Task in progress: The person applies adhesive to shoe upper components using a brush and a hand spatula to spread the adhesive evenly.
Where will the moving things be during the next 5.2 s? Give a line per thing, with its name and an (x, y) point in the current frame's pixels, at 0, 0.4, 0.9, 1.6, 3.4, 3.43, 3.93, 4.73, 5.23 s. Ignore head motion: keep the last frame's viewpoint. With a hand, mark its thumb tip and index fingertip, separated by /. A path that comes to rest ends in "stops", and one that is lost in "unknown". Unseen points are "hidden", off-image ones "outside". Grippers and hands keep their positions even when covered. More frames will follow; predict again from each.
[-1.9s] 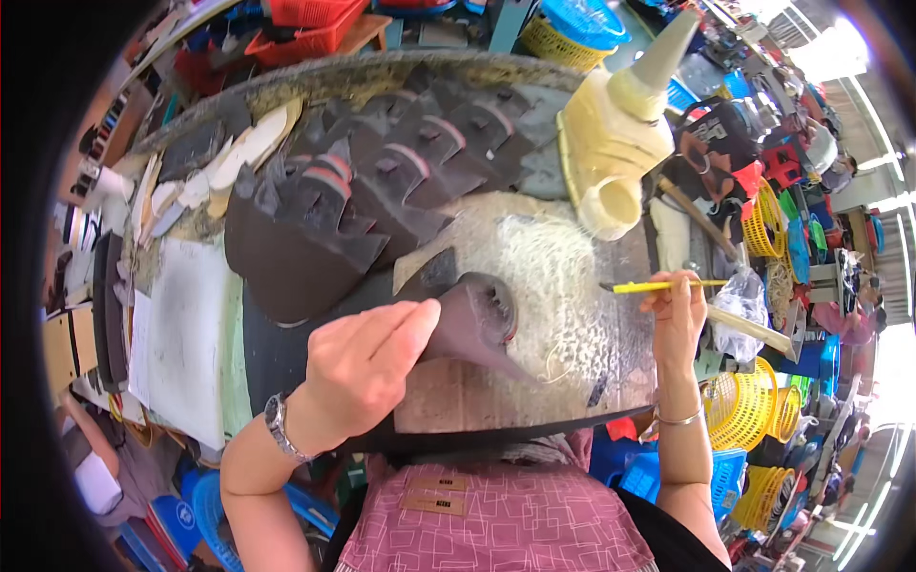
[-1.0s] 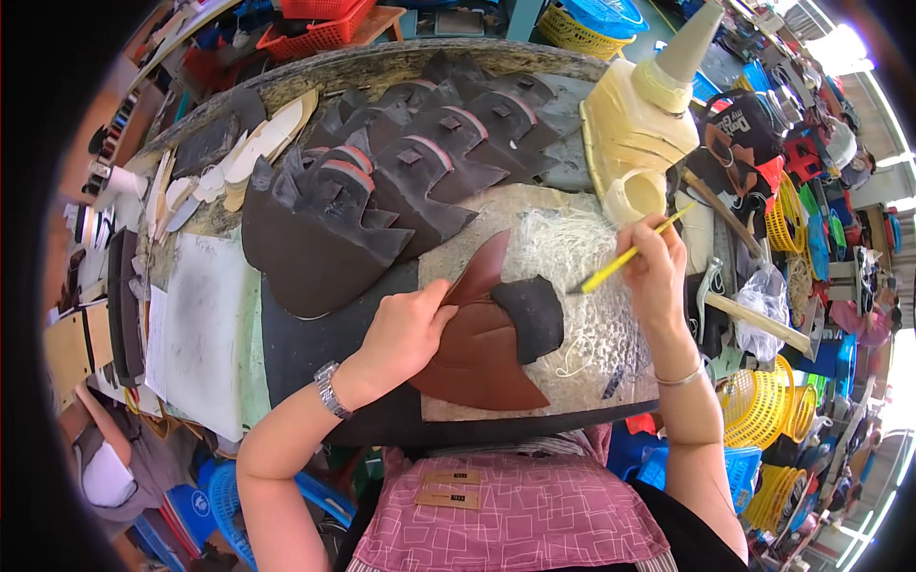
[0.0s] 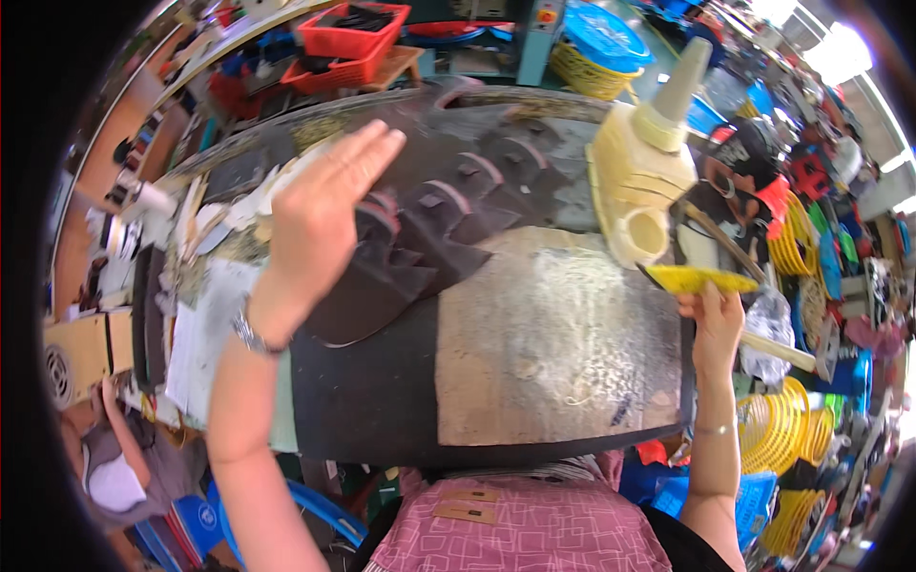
yellow glue brush: (697, 280) (673, 211) (671, 199) (655, 218) stops
brown leather shoe upper: (422, 126) (396, 142) stops
bundle of brown leather shoe uppers: hidden hidden (304, 521) (312, 517) (489, 352) (505, 362) (379, 408) (364, 385) (374, 398)
left hand: (351, 180)/(396, 135) (342, 185)/(340, 144) (294, 549)/(295, 554) (300, 519)/(284, 509) (463, 471)/(448, 461) (470, 473)/(461, 466) (373, 427)/(327, 397) (328, 405)/(290, 369) (318, 419)/(297, 385)
right hand: (713, 279)/(705, 278) (681, 215)/(691, 198) (713, 191)/(742, 160) (644, 258)/(641, 228) (510, 367)/(495, 371) (508, 367)/(493, 370) (424, 373)/(411, 380) (384, 464)/(379, 460) (395, 465)/(388, 459)

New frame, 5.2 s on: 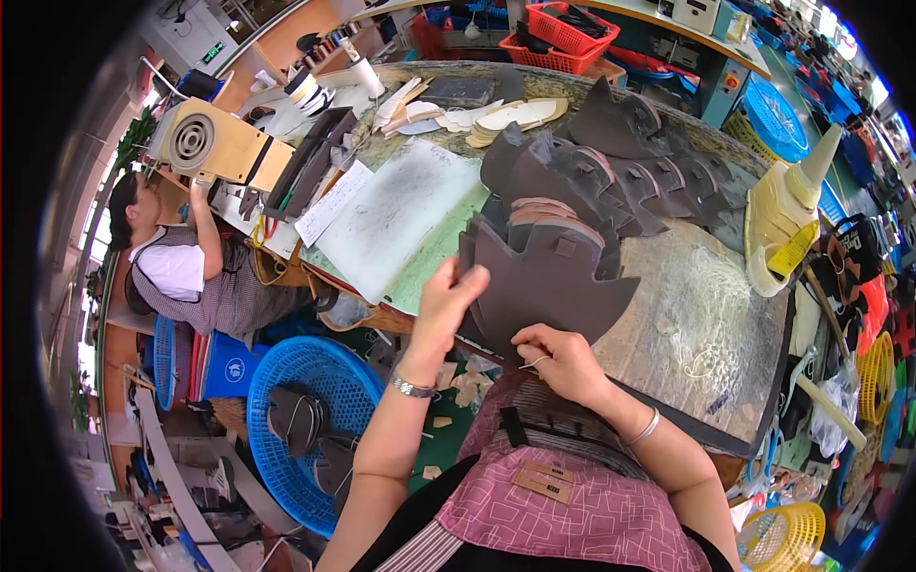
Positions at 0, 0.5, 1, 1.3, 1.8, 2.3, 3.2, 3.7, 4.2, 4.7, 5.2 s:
yellow glue brush: (793, 250) (793, 250) (793, 250) (793, 250) (793, 250) (793, 250) (793, 301) (719, 269) (746, 328) (812, 261) (723, 298)
bundle of brown leather shoe uppers: (544, 283) (462, 239) (482, 239) (480, 245) (472, 241) (479, 244) (485, 219) stops
left hand: (487, 274)/(468, 251) (434, 224)/(432, 201) (489, 199)/(484, 170) (472, 186)/(467, 182) (474, 197)/(473, 174) (472, 210)/(473, 185) (648, 379)/(685, 337) (650, 372)/(678, 339) (651, 366)/(680, 334) (597, 381)/(638, 355) (602, 376)/(641, 351)
right hand: (525, 350)/(522, 343) (662, 448)/(659, 432) (696, 485)/(704, 465) (712, 386)/(716, 367) (517, 204)/(530, 190) (499, 226)/(508, 191) (815, 295)/(805, 296) (715, 280)/(727, 275) (737, 322)/(753, 324) (814, 270)/(814, 270) (725, 300)/(734, 296)

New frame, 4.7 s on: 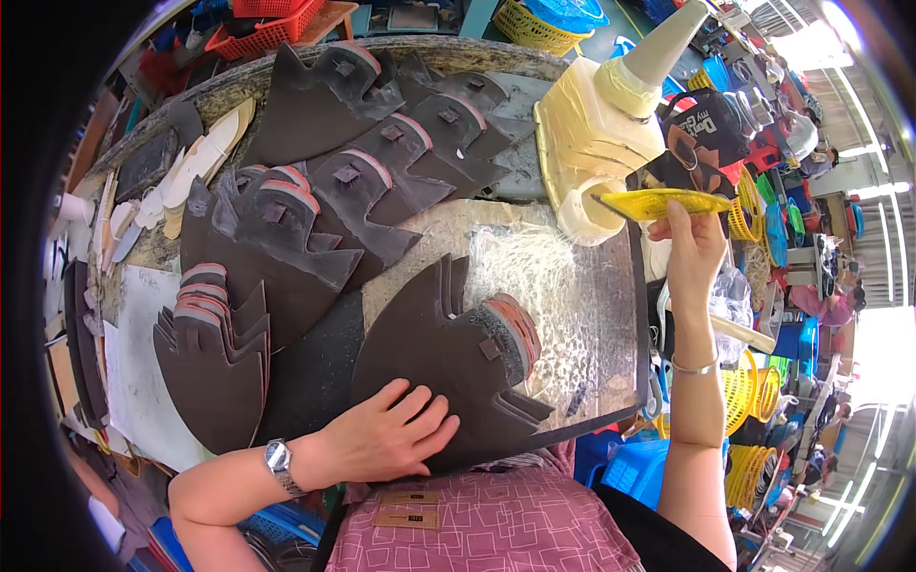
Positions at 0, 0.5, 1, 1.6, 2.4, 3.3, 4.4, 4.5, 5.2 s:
yellow glue brush: (664, 203) (540, 332) (550, 350) (700, 297) (670, 226) (574, 374) (533, 266) (572, 293) (603, 335)
brown leather shoe upper: (444, 365) (444, 365) (444, 365) (537, 357) (147, 115) (145, 195) stops
brown leather shoe upper: hidden hidden hidden (444, 351) (444, 351) (444, 351) (444, 351) (444, 351) (514, 358)
left hand: (428, 467)/(454, 424) (430, 457)/(455, 417) (433, 446)/(442, 419) (534, 329)/(538, 305) (134, 192)/(155, 128) (443, 445)/(485, 395) (454, 434)/(463, 393) (452, 424)/(463, 390) (502, 335)/(499, 318)
right hand: (667, 205)/(666, 202) (539, 331)/(550, 310) (543, 350)/(554, 353) (713, 287)/(711, 288) (683, 229)/(677, 225) (568, 357)/(582, 354) (535, 254)/(541, 249) (564, 294)/(571, 287) (603, 336)/(616, 332)

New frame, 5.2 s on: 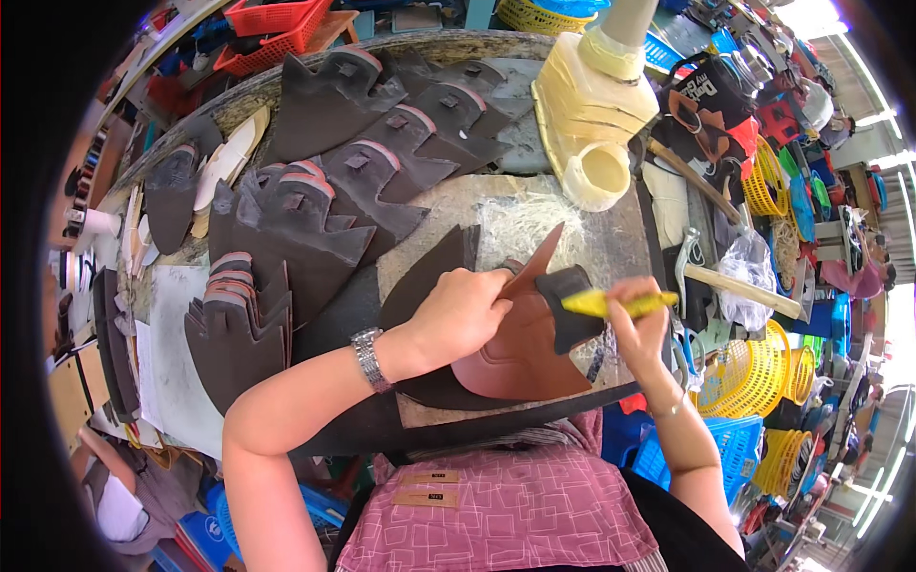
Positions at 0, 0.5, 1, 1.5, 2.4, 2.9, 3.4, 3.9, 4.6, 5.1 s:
yellow glue brush: (615, 303) (653, 171) (561, 266) (598, 312) (578, 282) (557, 317) (717, 227) (631, 339) (644, 192) (582, 321)
brown leather shoe upper: (527, 329) (144, 180) (156, 218) stops
brown leather shoe upper: (437, 315) (437, 315) (437, 315) (437, 315) (437, 315) (437, 315) (553, 312) (531, 331) (145, 266) (145, 266)
left hand: (511, 305)/(508, 288) (147, 235)/(142, 193) (442, 416)/(473, 370) (439, 409)/(472, 370) (448, 418)/(470, 372) (452, 405)/(471, 370) (506, 318)/(516, 278) (509, 304)/(505, 297) (345, 335)/(353, 295) (445, 404)/(466, 374)
right hand: (615, 303)/(627, 298) (665, 175)/(660, 173) (558, 254)/(564, 253) (586, 336)/(598, 320) (581, 245)/(583, 244) (548, 319)/(555, 311) (726, 221)/(720, 220) (632, 325)/(643, 326) (654, 179)/(643, 181) (574, 295)/(586, 293)

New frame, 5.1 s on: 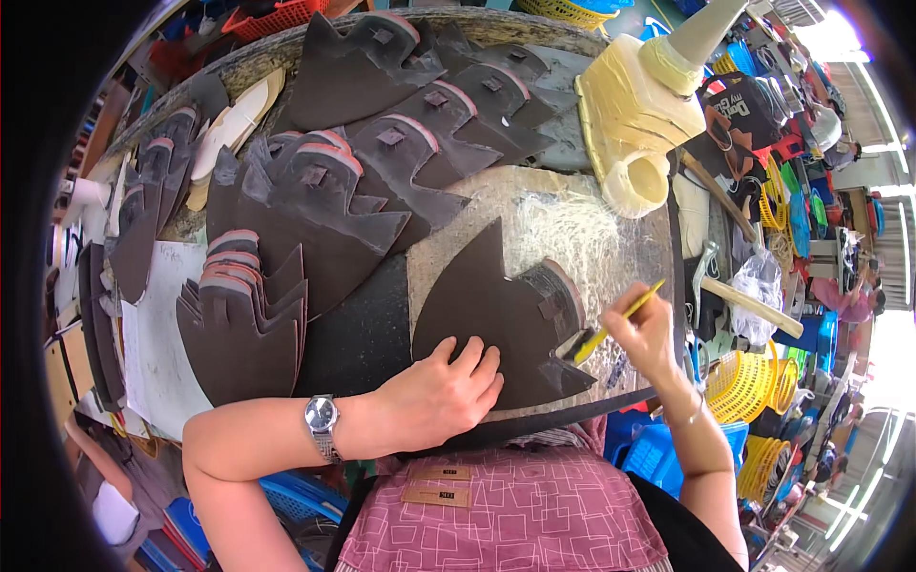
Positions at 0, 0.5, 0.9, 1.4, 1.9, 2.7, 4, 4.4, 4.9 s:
yellow glue brush: (613, 325) (622, 373) (551, 193) (658, 306) (571, 269) (639, 277) (630, 309) (593, 305) (369, 327)
bundle of brown leather shoe uppers: (240, 319) (240, 319) (240, 319) (240, 319) (240, 319) (240, 319) (288, 368) (283, 367) (285, 378)
brown leather shoe upper: (497, 315) (497, 315) (497, 315) (517, 275) (454, 323) hidden (132, 290) stops
left hand: (469, 404)/(493, 373) (476, 401)/(499, 373) (492, 400)/(520, 374) (464, 307)/(476, 267) (416, 303)/(406, 293) (206, 281)/(175, 238) (297, 347)/(276, 291) (289, 346)/(255, 295) (306, 382)/(262, 343)
right hand: (607, 298)/(617, 296) (609, 361)/(629, 358) (571, 199)/(570, 187) (680, 294)/(676, 291) (575, 279)/(591, 273) (670, 257)/(660, 259) (632, 305)/(650, 295) (590, 309)/(611, 287) (326, 337)/(338, 296)

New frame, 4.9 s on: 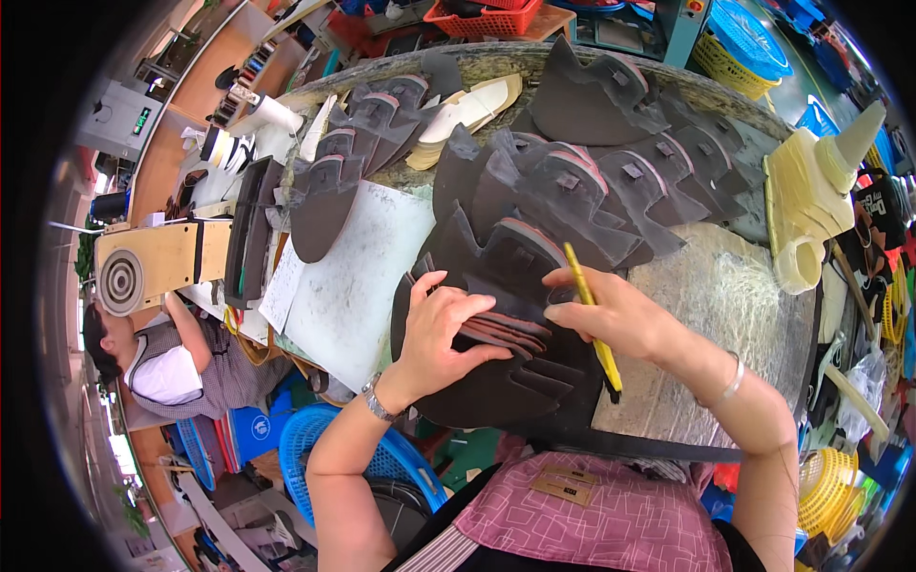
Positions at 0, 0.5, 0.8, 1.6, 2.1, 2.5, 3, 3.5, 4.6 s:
yellow glue brush: (593, 320) (601, 296) (594, 321) (567, 309) (784, 377) (841, 281) (811, 299) (753, 386) (693, 277)
bundle of brown leather shoe uppers: (484, 340) (483, 321) (489, 327) (459, 320) (482, 347) (646, 361) (642, 351) stops
left hand: (505, 351)/(485, 301) (511, 298)/(502, 262) (508, 315)/(496, 286) (483, 296)/(502, 237) (504, 344)/(509, 228) (706, 368)/(748, 320) (668, 416)/(687, 378) (668, 410)/(683, 380) (623, 436)/(638, 405)
right hand: (561, 315)/(565, 287) (568, 280)/(563, 261) (559, 323)/(554, 282) (536, 304)/(529, 285) (791, 346)/(776, 318) (850, 282)/(847, 273) (827, 286)/(817, 289) (743, 375)/(757, 370) (705, 285)/(703, 284)

